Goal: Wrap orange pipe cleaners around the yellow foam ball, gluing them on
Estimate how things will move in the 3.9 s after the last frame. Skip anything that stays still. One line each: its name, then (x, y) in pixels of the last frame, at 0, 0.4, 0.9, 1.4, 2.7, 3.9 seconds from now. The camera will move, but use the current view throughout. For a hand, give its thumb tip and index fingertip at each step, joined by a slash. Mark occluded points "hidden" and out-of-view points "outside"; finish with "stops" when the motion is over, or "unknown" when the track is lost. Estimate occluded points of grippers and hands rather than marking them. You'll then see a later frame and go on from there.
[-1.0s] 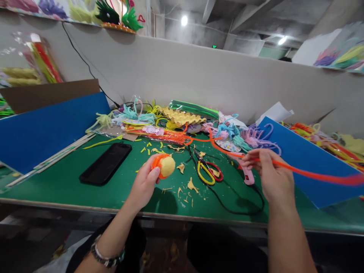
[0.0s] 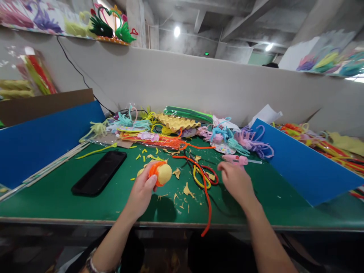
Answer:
yellow foam ball with orange wrapping: (161, 174) (168, 176) (169, 175) (168, 175) stops
pink hot glue gun: (238, 160) (236, 162) (225, 156) (204, 168) (205, 167) (240, 160)
left hand: (158, 172)/(164, 167) (167, 174)/(172, 168) (171, 177)/(170, 168) (170, 178)/(169, 167) (169, 180)/(169, 168) (165, 179)/(167, 167)
right hand: (226, 170)/(216, 170) (236, 171)/(237, 171) (218, 164)/(228, 165) (206, 176)/(217, 183) (210, 175)/(216, 177) (241, 166)/(242, 166)

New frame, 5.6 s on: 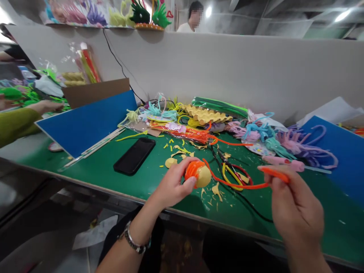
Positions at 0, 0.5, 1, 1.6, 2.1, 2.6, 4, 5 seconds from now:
yellow foam ball with orange wrapping: (198, 175) (199, 180) (201, 181) (202, 183) (202, 183) (202, 183) stops
orange pipe cleaner: (250, 187) (228, 183) (222, 184) (223, 183) (224, 183) (223, 179) stops
left hand: (198, 177)/(202, 166) (201, 186)/(204, 171) (204, 189)/(207, 173) (204, 191)/(207, 174) (205, 191)/(207, 173) (205, 191)/(208, 175) (202, 187)/(207, 172) (202, 187)/(208, 174)
right hand: (274, 178)/(255, 172) (224, 179)/(228, 189) (222, 181)/(222, 189) (216, 180)/(221, 186) (214, 180)/(220, 184) (219, 177)/(219, 179) (217, 178)/(219, 183) (214, 176)/(217, 182)

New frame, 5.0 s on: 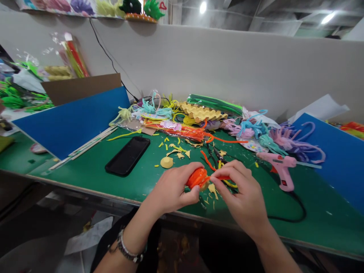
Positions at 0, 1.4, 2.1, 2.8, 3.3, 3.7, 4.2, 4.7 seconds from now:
yellow foam ball with orange wrapping: (197, 179) (201, 180) (201, 179) (202, 179) (202, 180) (204, 183) stops
left hand: (198, 186)/(204, 172) (204, 191)/(208, 169) (201, 185)/(208, 171) (204, 184)/(207, 167) (202, 184)/(207, 165) (198, 187)/(214, 170) (200, 185)/(216, 170) (195, 183)/(217, 169)
right hand: (211, 174)/(214, 181) (210, 175)/(212, 182) (209, 175)/(212, 182) (211, 174)/(212, 181) (213, 175)/(213, 181) (223, 179)/(218, 180) (225, 179)/(215, 177) (226, 180)/(217, 178)

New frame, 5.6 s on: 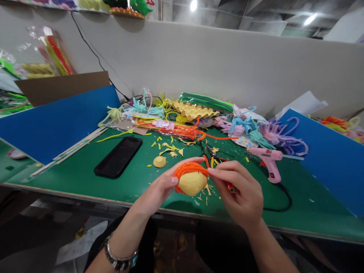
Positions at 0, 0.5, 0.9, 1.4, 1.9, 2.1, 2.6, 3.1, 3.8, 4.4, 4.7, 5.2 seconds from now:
yellow foam ball with orange wrapping: (191, 179) (194, 174) (201, 174) (204, 179) (203, 179) (201, 180) (200, 181) (198, 181) (200, 179) (198, 176) (199, 174) (202, 174)
orange pipe cleaner: (208, 171) (213, 169) (219, 168) (219, 169) (217, 168) (216, 170) (216, 171) (215, 172) (218, 172) (216, 178) (217, 180) (220, 180)
left hand: (183, 179)/(207, 162) (186, 179)/(201, 155) (196, 186)/(205, 157) (201, 195)/(207, 165) (194, 194)/(204, 165) (195, 187)/(201, 167) (198, 189)/(201, 167) (197, 192)/(199, 169) (184, 161)/(187, 162) (169, 149)/(171, 157) (174, 156)/(176, 157) (172, 148)/(170, 166)
right hand: (213, 176)/(205, 175) (214, 175)/(203, 163) (210, 194)/(203, 160) (210, 194)/(201, 162) (209, 189)/(202, 164) (205, 192)/(201, 165) (202, 193)/(200, 166) (198, 194)/(197, 168) (199, 188)/(199, 167) (196, 186)/(199, 166) (196, 185)/(198, 166) (199, 184)/(204, 164)

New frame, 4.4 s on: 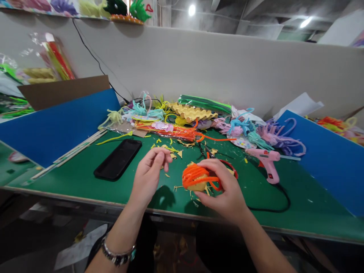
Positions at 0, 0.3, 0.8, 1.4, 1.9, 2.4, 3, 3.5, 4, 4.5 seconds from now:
yellow foam ball with orange wrapping: (196, 177) (197, 176) (200, 175) (204, 173) (204, 173) (197, 179) (191, 184) (192, 182) (194, 181) (192, 184)
orange pipe cleaner: (214, 179) (214, 181) (217, 181) (221, 179) (222, 177) (216, 179) (209, 182) (210, 179) stops
left hand: (167, 151)/(169, 159) (173, 158)/(175, 159) (170, 150)/(168, 168) (177, 159)/(181, 158) (180, 163)/(179, 171) (186, 166)/(197, 160) (190, 188)/(199, 163) (192, 187)/(199, 171) (192, 187)/(201, 172) (196, 184)/(200, 181)
right hand: (194, 188)/(197, 168) (194, 186)/(195, 167) (197, 185)/(202, 166) (202, 182)/(205, 164) (202, 182)/(207, 163) (196, 190)/(198, 167) (191, 196)/(190, 172) (201, 179)/(205, 181) stops

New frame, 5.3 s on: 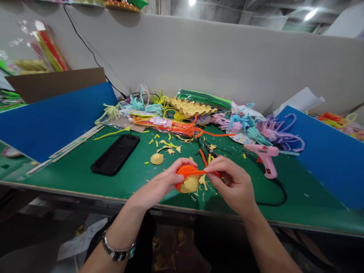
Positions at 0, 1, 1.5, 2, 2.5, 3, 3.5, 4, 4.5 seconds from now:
yellow foam ball with orange wrapping: (188, 179) (185, 172) (196, 178) (196, 188) (192, 176) (190, 174) (189, 175) (192, 177) (195, 178)
orange pipe cleaner: (204, 172) (199, 168) (207, 166) (203, 172) (202, 167) (199, 169) (202, 168) (200, 168) (203, 168)
left hand: (184, 178)/(194, 168) (182, 168)/(192, 155) (188, 159)/(206, 164) (193, 180)/(206, 175) (188, 178)/(201, 167) (185, 181)/(195, 155) (183, 188)/(198, 164) (185, 189)/(202, 161) (192, 185)/(194, 175)
right hand: (208, 172)/(204, 176) (201, 170)/(196, 172) (209, 167)/(203, 169) (205, 170)/(197, 174) (207, 169)/(202, 170) (205, 169)/(197, 172) (206, 168)/(203, 170) (204, 167)/(200, 170) (205, 166)/(202, 169)

